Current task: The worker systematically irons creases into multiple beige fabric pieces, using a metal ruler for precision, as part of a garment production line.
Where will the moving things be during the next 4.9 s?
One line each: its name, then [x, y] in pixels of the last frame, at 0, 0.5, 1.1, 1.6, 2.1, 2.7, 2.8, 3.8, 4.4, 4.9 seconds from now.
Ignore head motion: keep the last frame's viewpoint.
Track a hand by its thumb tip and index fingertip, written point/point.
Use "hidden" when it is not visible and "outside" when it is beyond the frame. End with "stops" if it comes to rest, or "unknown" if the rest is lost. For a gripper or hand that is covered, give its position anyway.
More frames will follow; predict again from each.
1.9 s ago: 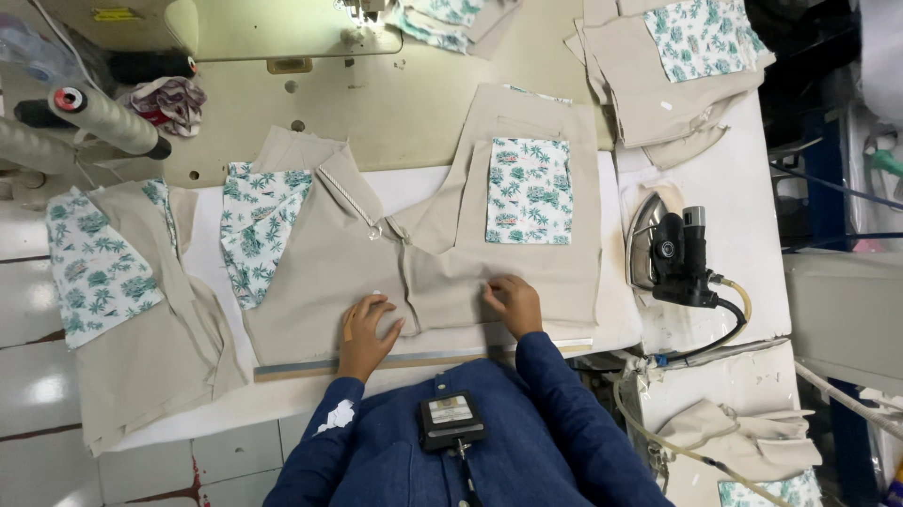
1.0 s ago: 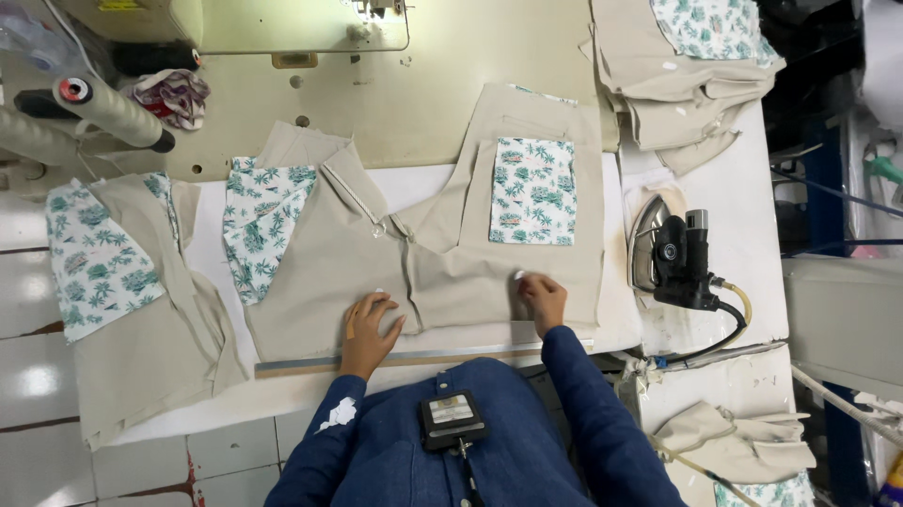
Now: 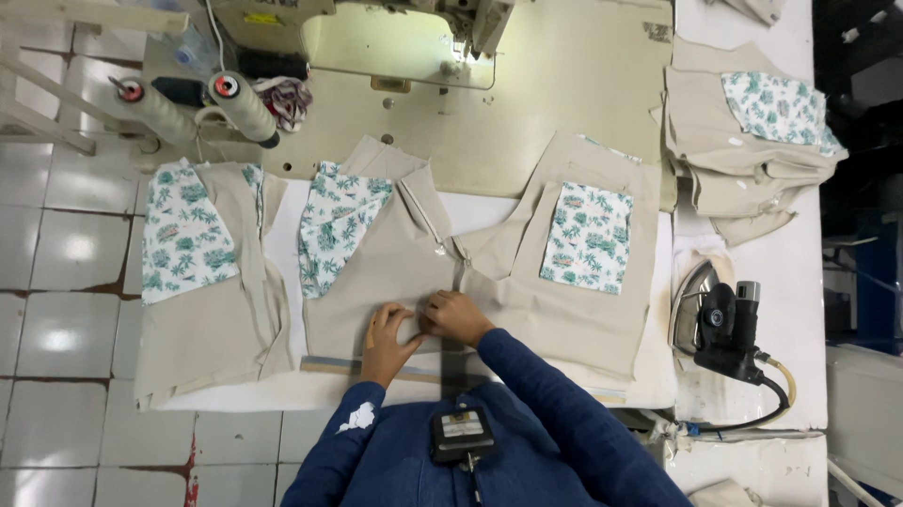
beige shorts with floral pockets: [473, 268] [473, 268] [473, 268] [473, 268] [473, 268] [492, 253] [492, 249] [460, 221] [452, 272] [490, 275]
left hand: [425, 340]/[413, 325] [428, 339]/[414, 323] [427, 340]/[415, 324] [404, 221]/[405, 210] [385, 208]/[387, 184] [396, 180]/[396, 160] [395, 185]/[394, 164] [331, 160]/[336, 133] [444, 362]/[474, 352] [406, 319]/[392, 296]
right hand: [426, 326]/[430, 321] [422, 324]/[431, 321] [432, 300]/[430, 300] [371, 344]/[361, 335] [555, 242]/[548, 237] [602, 192]/[608, 182] [602, 185]/[612, 168] [592, 217]/[596, 205] [487, 394]/[500, 349] [601, 337]/[606, 342]

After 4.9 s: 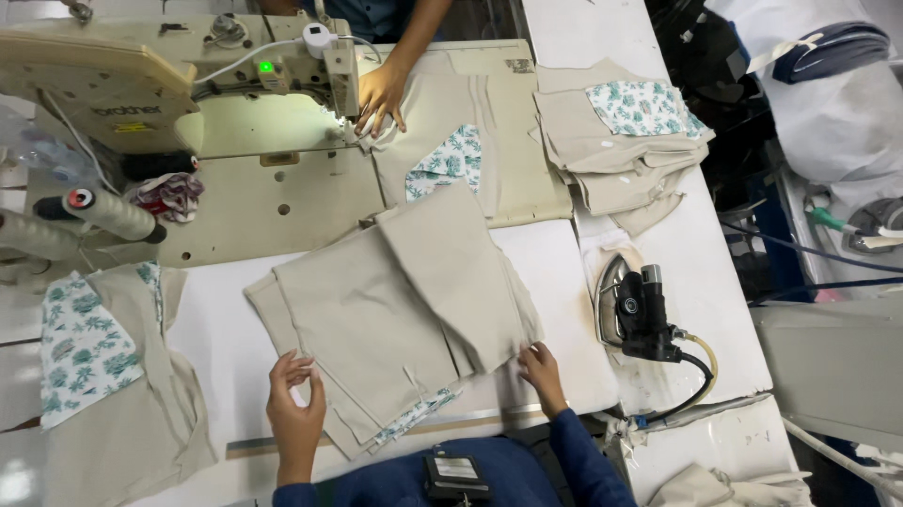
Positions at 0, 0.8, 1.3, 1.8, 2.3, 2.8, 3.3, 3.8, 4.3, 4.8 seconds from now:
beige shorts with floral pockets: [395, 317] [392, 316] [382, 310] [387, 316] [391, 310] [401, 302] [430, 300] [539, 366] outside hidden
black steam iron: [635, 310] [600, 344] [524, 286] [535, 356] [553, 291] [633, 306] [640, 316] stops
long metal ruler: [423, 427] [423, 427] [423, 427] [423, 427] [423, 427] [423, 427] [423, 427] [423, 427] [423, 427] [387, 441]
left hand: [315, 380]/[297, 360] [317, 400]/[314, 389] [337, 393]/[297, 399] [351, 395]/[318, 400] [357, 387]/[331, 385] [392, 341]/[380, 333] [416, 417]/[407, 383] [359, 422]/[359, 397] [397, 384]/[402, 361] [277, 454]/[278, 432]
right hand: [529, 351]/[537, 355] [590, 320]/[606, 338] [520, 262]/[533, 286] [521, 340]/[536, 357] [561, 258]/[568, 284] [609, 307]/[644, 284] [482, 360]/[478, 376] [566, 414]/[585, 385] outside [498, 432]/[502, 431]

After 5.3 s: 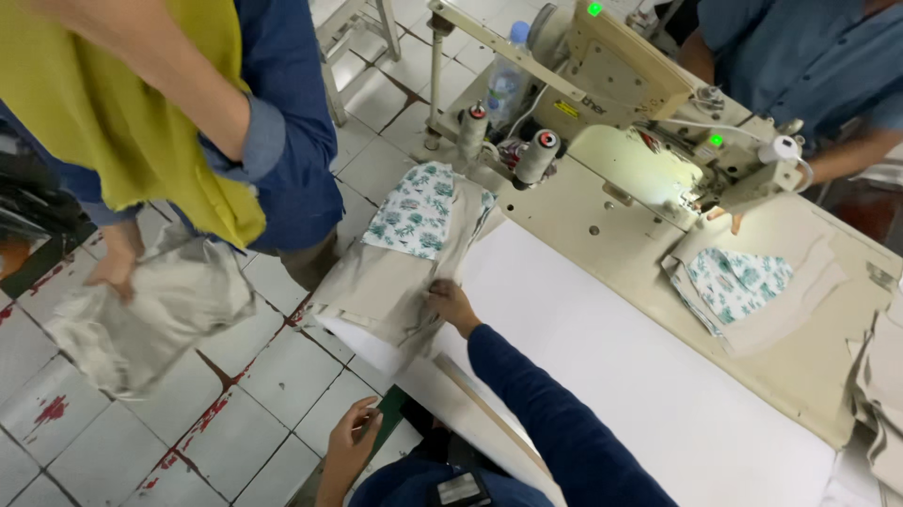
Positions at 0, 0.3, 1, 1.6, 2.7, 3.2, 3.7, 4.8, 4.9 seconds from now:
beige shorts with floral pockets: [402, 261] [407, 250] [606, 390] [756, 372] [605, 374] stops
long metal ruler: [490, 413] [490, 413] [490, 413] [490, 413] [490, 413] outside outside outside outside
left hand: [383, 422]/[382, 405] [382, 368]/[383, 358] [478, 386]/[485, 353] [515, 212]/[505, 211] [435, 349]/[427, 339] outside/[550, 501] [530, 459]/[532, 442] [504, 425]/[504, 411] [545, 501]/[551, 477]
right hand: [425, 296]/[435, 279] [421, 294]/[435, 302] outside outside outside outside outside outside outside

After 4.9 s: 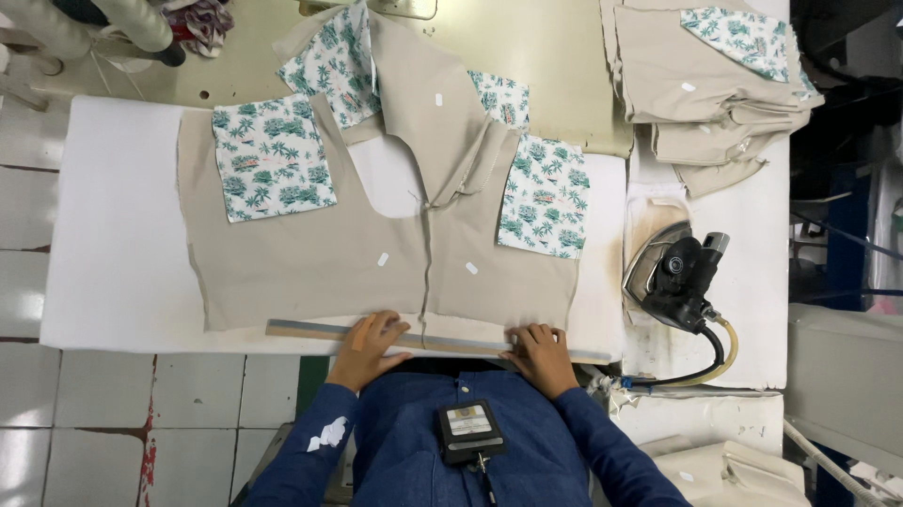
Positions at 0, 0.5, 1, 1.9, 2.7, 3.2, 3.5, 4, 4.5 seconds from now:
black steam iron: [674, 277] [674, 277] [674, 277] [677, 268] [594, 352] [536, 343] [496, 337] [494, 334] [495, 329]
long metal ruler: [437, 342] [446, 299] [413, 288] [429, 283] [419, 282] [415, 281] [406, 283] [409, 285] [415, 280]
left hand: [407, 356]/[403, 333] [419, 301]/[407, 292] [501, 346]/[504, 328] [533, 329]/[540, 331] [535, 327]/[537, 329] [467, 319]/[459, 318] [434, 322]/[433, 314] [427, 315]/[427, 314] [428, 311]/[423, 312]
right hand: [512, 364]/[512, 345] [535, 327]/[532, 317] [555, 333]/[563, 325] [647, 288]/[667, 281] [580, 370]/[607, 374] [521, 367]/[550, 373] [474, 361]/[507, 364] [463, 349]/[488, 351] [463, 349]/[485, 349]

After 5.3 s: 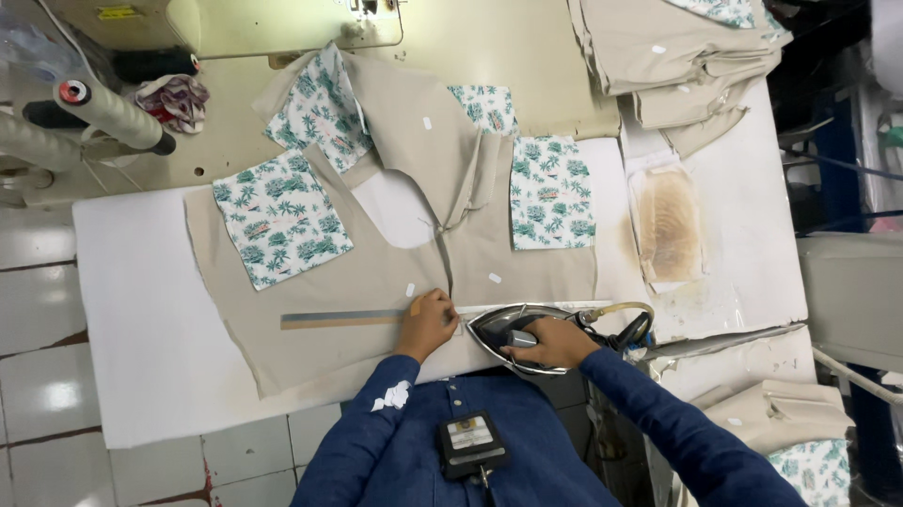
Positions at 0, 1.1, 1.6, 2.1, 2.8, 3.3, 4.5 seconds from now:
black steam iron: [526, 338] [457, 343] [402, 362] [358, 374] [313, 387] [286, 394] [506, 349]
long metal ruler: [444, 314] [440, 318] [431, 324] [415, 330] [406, 333] [406, 333] [440, 321]
left hand: [459, 320]/[455, 323] [396, 348]/[388, 348] [366, 358]/[358, 359] [327, 367]/[318, 372] [270, 388]/[267, 395] [207, 432]/[200, 418] [372, 326]/[376, 315]
right hand: [507, 356]/[523, 351] [440, 380]/[465, 369] [387, 393]/[415, 377] [336, 402]/[367, 382] [304, 417]/[341, 392] [268, 428]/[313, 402] [490, 343]/[510, 350]

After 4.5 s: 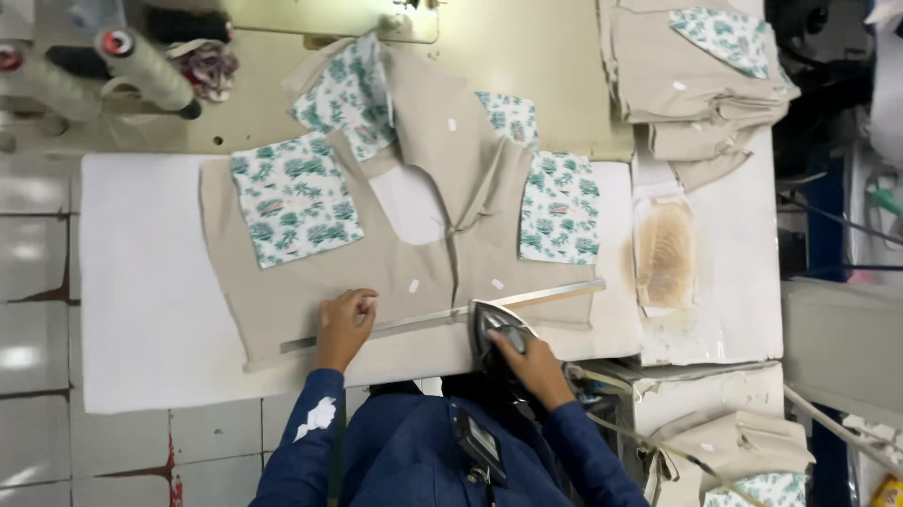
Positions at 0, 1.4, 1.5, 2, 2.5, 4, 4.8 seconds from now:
beige shorts with floral pockets: [420, 251] [420, 251] [420, 251] [407, 222] [425, 213] [483, 269] [402, 279]
black steam iron: [505, 349] [675, 271] stops
long metal ruler: [444, 315] [413, 330] stops
left hand: [373, 313]/[377, 303] [757, 435]/[650, 342] [726, 431]/[625, 358] [357, 412]/[338, 413] [295, 311]/[276, 239] [516, 192]/[502, 170] [253, 238]/[181, 239]
right hand: [489, 342]/[505, 351] [501, 215]/[504, 209] [448, 219]/[450, 214] [331, 171]/[347, 144] [295, 269]/[278, 268] [516, 359]/[521, 336] [629, 197]/[627, 179]

